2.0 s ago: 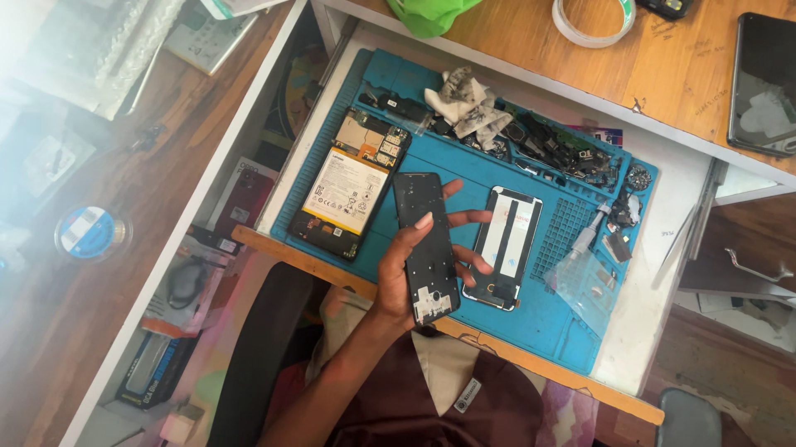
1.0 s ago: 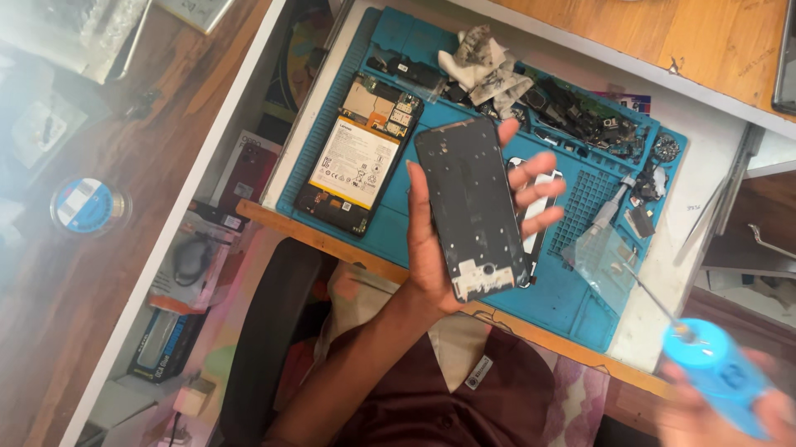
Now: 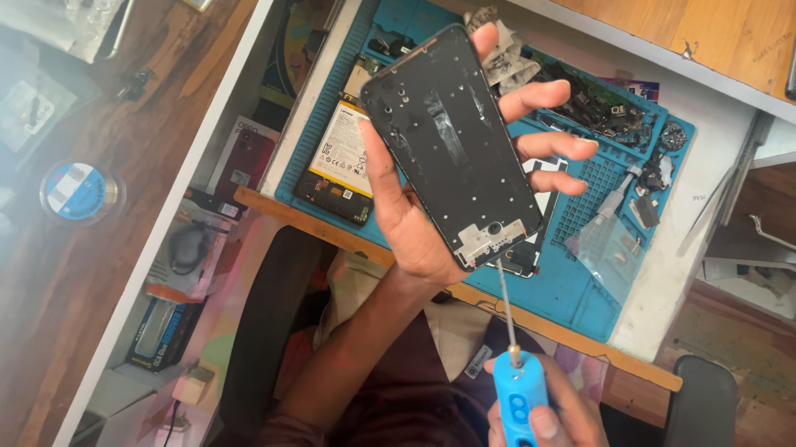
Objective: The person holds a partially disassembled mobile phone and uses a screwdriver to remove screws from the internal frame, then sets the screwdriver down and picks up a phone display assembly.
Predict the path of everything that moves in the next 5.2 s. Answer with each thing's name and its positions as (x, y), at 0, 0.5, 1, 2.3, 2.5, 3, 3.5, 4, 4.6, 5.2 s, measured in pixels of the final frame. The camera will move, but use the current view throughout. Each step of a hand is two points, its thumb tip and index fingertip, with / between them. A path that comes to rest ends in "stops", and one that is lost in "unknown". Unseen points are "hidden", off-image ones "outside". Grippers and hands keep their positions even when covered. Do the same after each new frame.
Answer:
black phone mid-frame: (450, 147) (439, 139) (429, 148) (440, 156) (440, 154) (442, 158) (460, 169) (480, 180) (491, 187) (496, 200)
blue electric screwdriver: (522, 400) (520, 405) (515, 401) (548, 389) (549, 388) (558, 384) (560, 382) (556, 369) (553, 355) (552, 343)
left hand: (357, 129)/(475, 61) (337, 135)/(471, 40) (324, 186)/(460, 65) (343, 153)/(486, 101) (342, 144)/(487, 95) (353, 120)/(493, 93) (391, 105)/(513, 127) (415, 108)/(542, 135) (433, 112)/(559, 130) (449, 129)/(561, 149)
right hand: (551, 414)/(506, 361) (527, 425)/(492, 377) (520, 411)/(489, 379) (548, 378)/(521, 348) (548, 377)/(523, 344) (552, 376)/(532, 337) (548, 375)/(535, 332) (545, 361)/(526, 325) (548, 345)/(532, 318) (545, 332)/(530, 304)

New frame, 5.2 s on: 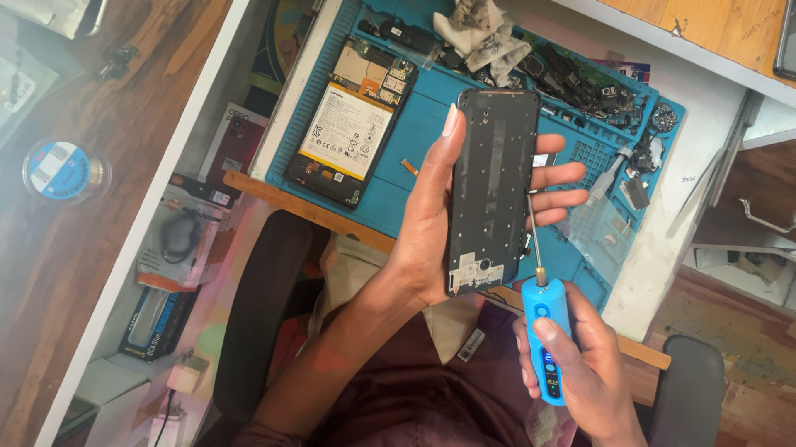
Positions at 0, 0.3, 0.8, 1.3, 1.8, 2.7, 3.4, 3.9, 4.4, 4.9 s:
black phone mid-frame: (491, 191) (500, 199) (508, 222) (508, 233) (498, 262) (468, 270) (463, 275) (460, 278) (471, 284) (468, 293)
blue electric screwdriver: (549, 334) (554, 327) (563, 323) (577, 317) (630, 296) (635, 327) (637, 329) (650, 324) (618, 318) (609, 312)
left hand: (444, 119)/(556, 139) (457, 127)/(559, 147) (470, 145)/(566, 171) (480, 161)/(560, 174) (477, 183)/(549, 184) (468, 187)/(544, 208) (472, 192)/(544, 226) (471, 192)/(547, 223) (477, 199)/(540, 188) (487, 210)/(546, 231)
right hand: (542, 323)/(527, 296) (548, 314)/(534, 291) (558, 306)/(545, 286) (568, 304)/(555, 275) (610, 301)/(618, 265) (609, 340)/(619, 285) (612, 346)/(620, 285) (623, 338)/(635, 282) (591, 335)/(605, 271) (589, 329)/(601, 272)

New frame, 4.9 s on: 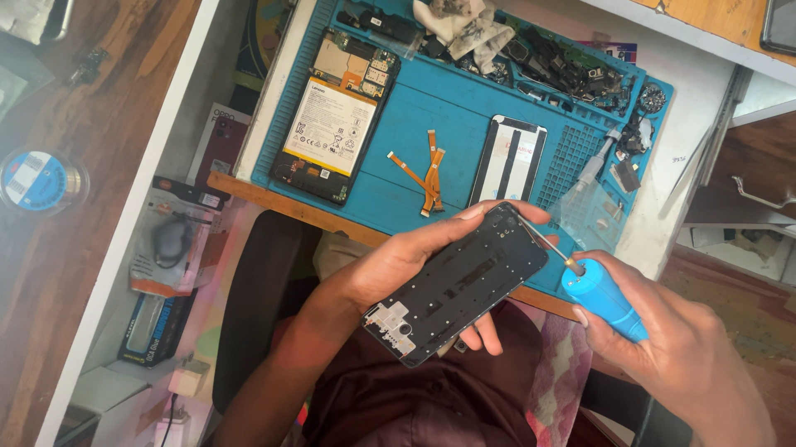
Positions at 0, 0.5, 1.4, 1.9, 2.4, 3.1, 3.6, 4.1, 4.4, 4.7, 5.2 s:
black phone mid-frame: (455, 286) (462, 288) (459, 285) (460, 281) (473, 319) (458, 196) (440, 149) (442, 154) (449, 157) (459, 161) (442, 162)
blue electric screwdriver: (603, 298) (610, 295) (596, 299) (601, 301) (598, 288) (543, 309) (526, 352) (534, 347) (538, 341) (541, 338) (545, 340)
left hand: (472, 200)/(534, 219) (476, 206)/(537, 221) (472, 201)/(532, 215) (473, 199)/(539, 211) (506, 243)/(556, 219) (422, 179)/(489, 156) (374, 124)/(477, 117) (379, 121)/(476, 118) (389, 118)/(482, 119) (399, 121)/(489, 125) (378, 126)/(478, 121)
right hand: (582, 316)/(595, 258) (587, 313)/(600, 254) (572, 317)/(587, 257) (575, 313)/(591, 260) (564, 298)/(576, 240) (526, 292)/(530, 259) (510, 350)/(495, 295) (518, 344)/(503, 303) (522, 337)/(509, 298) (524, 333)/(511, 294) (529, 337)/(521, 287)

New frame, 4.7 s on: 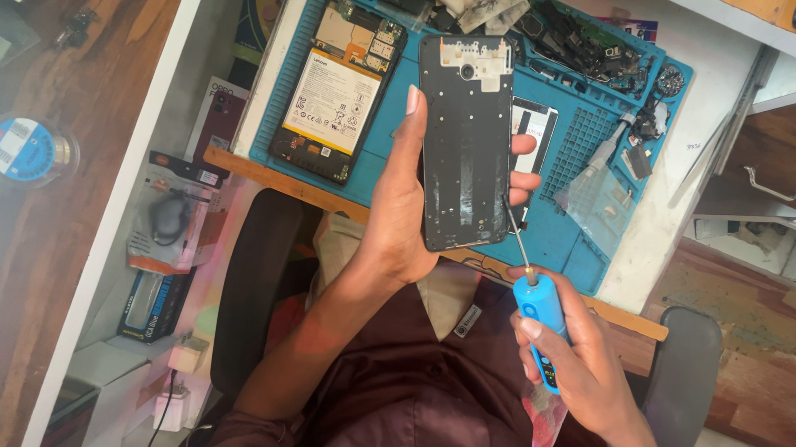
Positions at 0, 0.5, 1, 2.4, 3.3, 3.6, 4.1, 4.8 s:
black phone mid-frame: (466, 142) (449, 142) (458, 154) (488, 180) (487, 192) (489, 197) (500, 210) (492, 219)
blue electric screwdriver: (544, 327) (548, 329) (524, 331) (546, 302) (546, 299) (549, 294) (564, 285) (581, 284)
left hand: (405, 97)/(499, 104) (383, 102)/(487, 100) (396, 108)/(493, 108) (429, 139)/(518, 142) (425, 149)/(513, 136) (428, 146)/(519, 138) (447, 171)/(524, 171) (446, 172)/(527, 178)
right hand: (527, 321)/(514, 281) (532, 325)/(525, 275) (507, 324)/(501, 283) (529, 293)/(529, 247) (524, 293)/(525, 245) (528, 287)/(531, 242) (546, 279)/(553, 226) (560, 280)/(569, 230)

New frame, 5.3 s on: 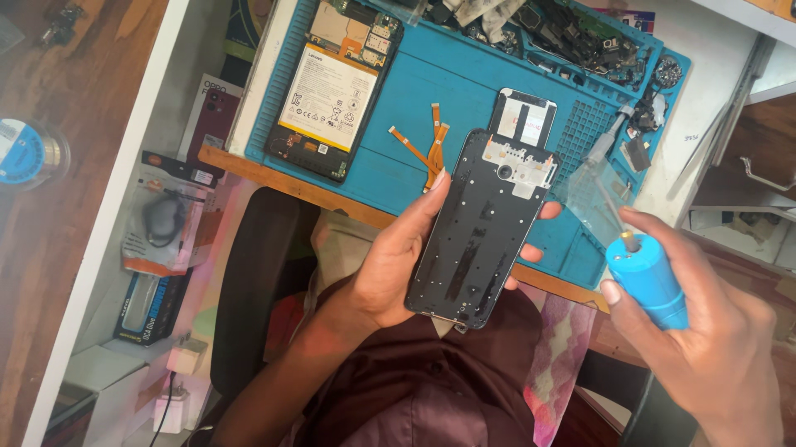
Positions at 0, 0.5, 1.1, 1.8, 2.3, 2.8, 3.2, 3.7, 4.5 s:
black phone mid-frame: (483, 228) (484, 229) (480, 236) (479, 252) (470, 225) (505, 224) (492, 232) (491, 187) (491, 187)
blue electric screwdriver: (647, 279) (633, 268) (655, 260) (652, 258) (642, 282) (585, 297) (579, 299) (533, 314) (546, 351)
orange flex cable: (437, 134) (437, 134) (437, 134) (437, 134) (437, 134) (437, 134) (466, 151) stops
left hand: (437, 168)/(523, 171) (447, 170)/(528, 174) (452, 169)/(527, 187) (464, 185)/(534, 219) (477, 184)/(454, 128) (505, 197)/(487, 131) (490, 206)/(467, 151) (544, 212)/(575, 198) (530, 219)/(570, 230)
right hand: (609, 286)/(637, 217) (604, 282)/(624, 216) (627, 270)/(638, 203) (633, 264)/(638, 198) (610, 278)/(626, 211) (571, 281)/(571, 231) (563, 283)/(560, 235) (559, 300)/(521, 255) (593, 344)/(511, 306)

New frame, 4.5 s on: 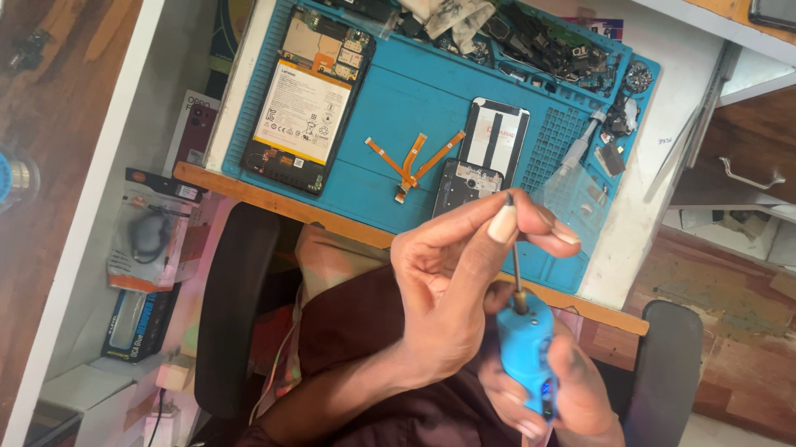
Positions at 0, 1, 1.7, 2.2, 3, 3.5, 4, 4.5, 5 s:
black phone mid-frame: (466, 192) (466, 192) (466, 192) (466, 192) (470, 234) (440, 212) (407, 230) (414, 254) (416, 256)
blue electric screwdriver: (527, 350) (618, 275) (599, 289) (540, 229) (544, 289) (581, 301) (490, 354) (494, 355) (503, 351)
left hand: (499, 220)/(540, 230) outside (525, 224)/(549, 189) (610, 318)/(636, 296) (422, 219)/(417, 193) (377, 160)/(471, 118) (441, 255)/(426, 163) (494, 272)/(474, 142) (491, 255)/(471, 136)
right hand: (572, 342)/(494, 306) (652, 250)/(607, 217) (587, 269)/(587, 231) (496, 266)/(534, 227) (505, 286)/(546, 226) (561, 294)/(584, 237) (473, 352)/(470, 311) (477, 347)/(470, 328) (487, 341)/(480, 322)

